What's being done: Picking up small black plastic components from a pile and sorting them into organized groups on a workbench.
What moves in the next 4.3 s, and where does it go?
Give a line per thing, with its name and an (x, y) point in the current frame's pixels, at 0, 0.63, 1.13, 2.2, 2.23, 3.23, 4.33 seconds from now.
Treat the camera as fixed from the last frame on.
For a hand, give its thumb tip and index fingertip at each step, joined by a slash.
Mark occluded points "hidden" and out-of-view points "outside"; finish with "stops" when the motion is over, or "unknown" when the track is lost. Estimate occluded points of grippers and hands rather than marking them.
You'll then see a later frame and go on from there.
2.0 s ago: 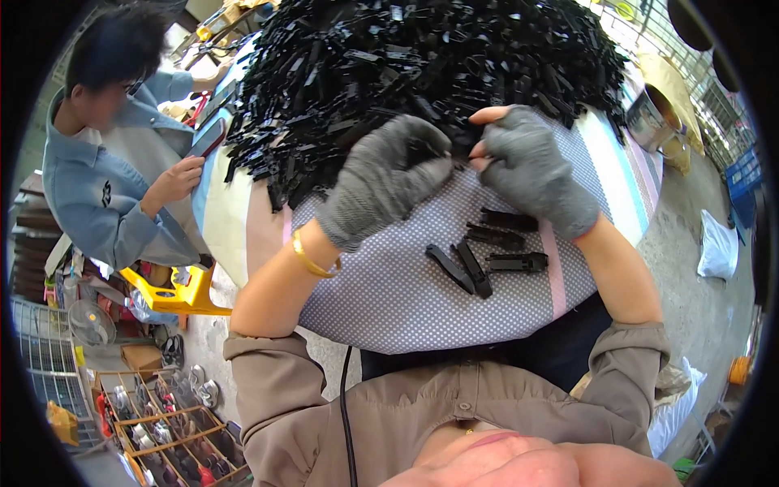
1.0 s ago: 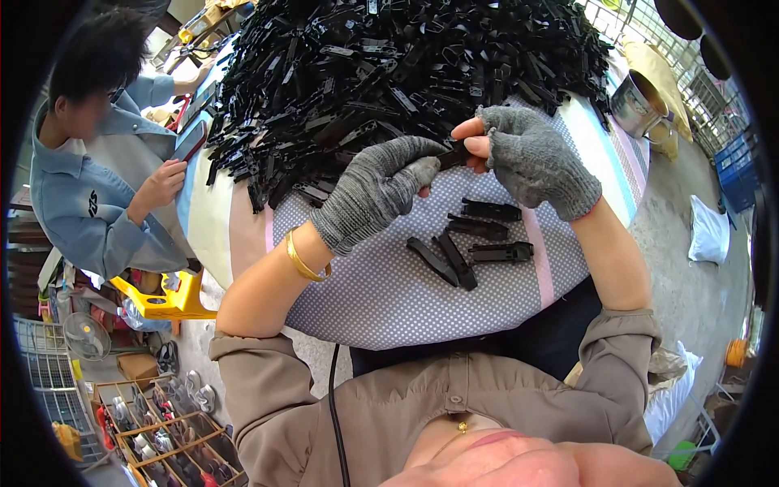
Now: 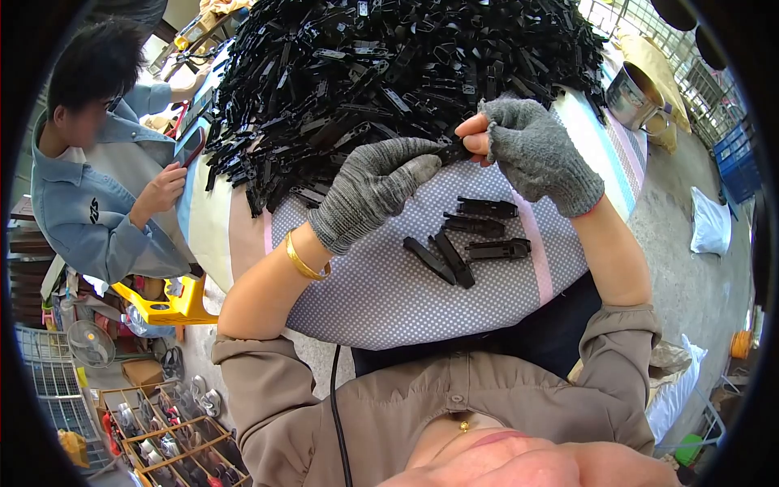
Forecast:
long black plastic clip: (449, 152) (477, 215) (500, 250) (500, 250) (500, 250) (500, 250) hidden
long black plastic clip: hidden hidden hidden (443, 179) (444, 174) (448, 145) (485, 291)
left hand: (433, 166)/(439, 158) (479, 194)/(481, 177) (470, 240)/(469, 198) (439, 191)/(432, 187) (438, 185)/(433, 181) (433, 164)/(436, 159) (362, 132)/(355, 116)
right hand: (468, 141)/(460, 135) (455, 118)/(426, 162) (474, 156)/(471, 141) (473, 150)/(477, 134) (472, 144)/(474, 130) (468, 134)/(464, 133) (482, 148)/(481, 135)

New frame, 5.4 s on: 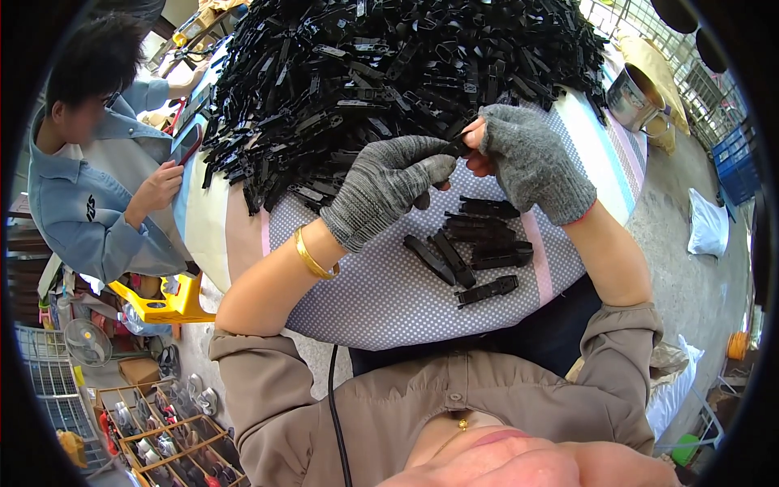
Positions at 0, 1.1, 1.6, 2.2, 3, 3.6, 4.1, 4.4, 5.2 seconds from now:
long black plastic clip: (455, 149) (477, 212) (480, 226) hidden hidden hidden hidden hidden hidden
long black plastic clip: hidden hidden hidden (398, 126) (447, 142) (479, 175) (493, 236) (500, 281) (500, 281)
left hand: (449, 164)/(450, 153) (484, 212)/(475, 198) (365, 166)/(356, 137) (395, 128)/(387, 126) (435, 154)/(437, 144) (463, 179)/(470, 179) (492, 246)/(482, 214) (378, 158)/(386, 136) (388, 126)/(405, 98)
right hand: (470, 138)/(466, 138) (501, 109)/(427, 153) (419, 172)/(423, 155) (460, 123)/(448, 115) (464, 117)/(467, 138) (498, 80)/(441, 128) (489, 91)/(483, 108) (474, 153)/(477, 140) (456, 136)/(444, 126)

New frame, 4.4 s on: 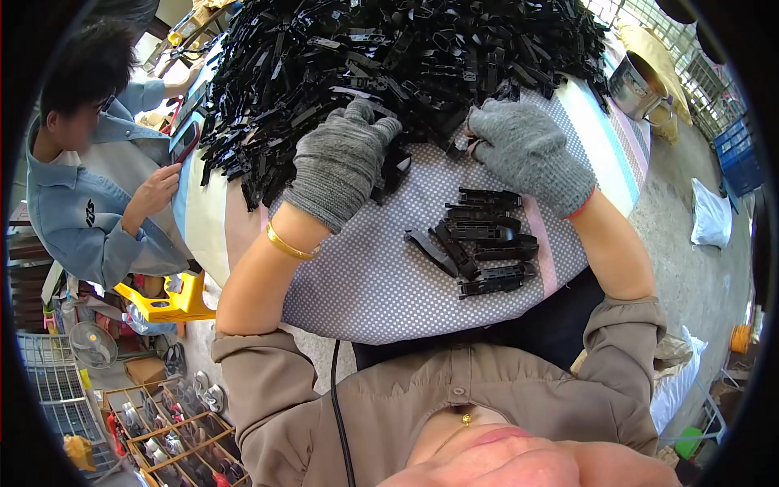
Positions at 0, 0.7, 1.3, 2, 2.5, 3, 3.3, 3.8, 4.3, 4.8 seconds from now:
long black plastic clip: hidden (412, 120) (447, 132) (481, 171) (489, 218) (495, 264) hidden hidden hidden hidden
long black plastic clip: hidden hidden hidden hidden hidden (383, 121) (438, 124) (452, 128) (463, 139) (505, 207)
left hand: (377, 149)/(385, 127) (385, 117)/(402, 87) (430, 142)/(438, 141) (476, 177)/(474, 174) (490, 252)/(499, 203) (390, 136)/(390, 104) (419, 130)/(425, 108) (436, 136)/(436, 137) (434, 148)/(440, 159) (492, 227)/(486, 201)
right hand: (475, 143)/(477, 130) (455, 125)/(444, 115) (468, 109)/(453, 113) (489, 75)/(434, 119) (462, 123)/(463, 120) (468, 143)/(457, 130) (470, 114)/(456, 113) (480, 110)/(465, 110) (484, 99)/(457, 118) (531, 57)/(437, 120)

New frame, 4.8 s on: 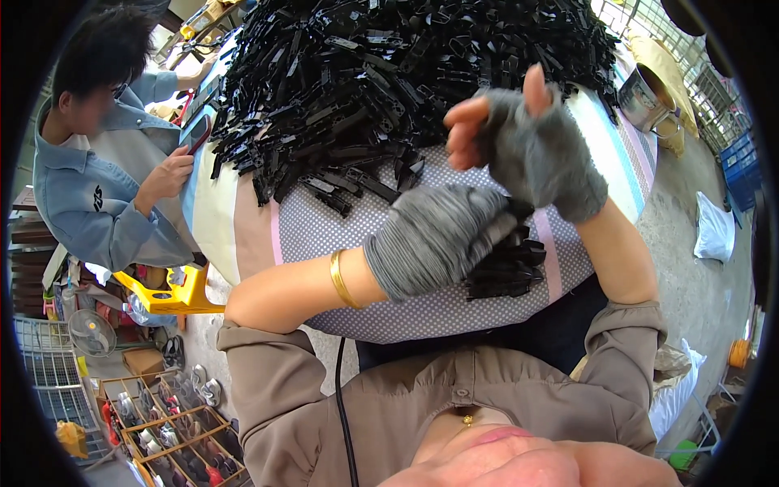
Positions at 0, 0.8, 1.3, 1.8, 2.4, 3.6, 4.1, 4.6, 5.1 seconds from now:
long black plastic clip: hidden (402, 165) (404, 206) (421, 164) (426, 150) hidden hidden hidden hidden
long black plastic clip: hidden hidden hidden hidden hidden hidden hidden (392, 170) (419, 153)
left hand: (500, 230)/(495, 205) (395, 181)/(395, 158) (407, 213)/(404, 196) (413, 180)/(421, 164) (408, 162)/(419, 154) (443, 238)/(441, 199) (368, 164)/(360, 147) (381, 148)/(399, 152) (403, 160)/(416, 161)
right hand: (543, 66)/(451, 123) (433, 150)/(429, 139) (451, 158)/(447, 147) (435, 140)/(441, 144) (435, 128)/(445, 151) (424, 176)/(426, 162) (445, 181)/(441, 165) (438, 160)/(434, 145) (441, 124)/(432, 123)

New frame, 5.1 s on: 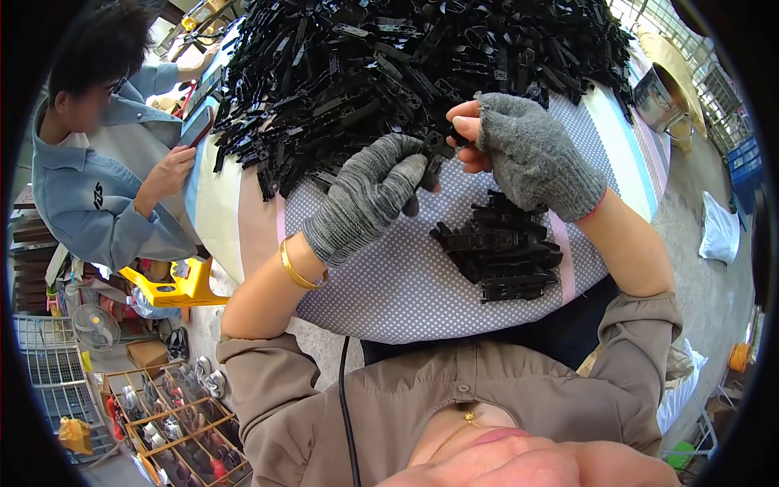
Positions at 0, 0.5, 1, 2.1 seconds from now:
long black plastic clip: (436, 149) (440, 155) (473, 183) (482, 262)
left hand: (420, 156)/(433, 157) (424, 169)/(433, 174) (454, 191)/(461, 183) (376, 152)/(366, 127)
right hand: (461, 119)/(450, 117) (456, 127)/(448, 130) (477, 78)/(430, 133) (457, 158)/(447, 147)

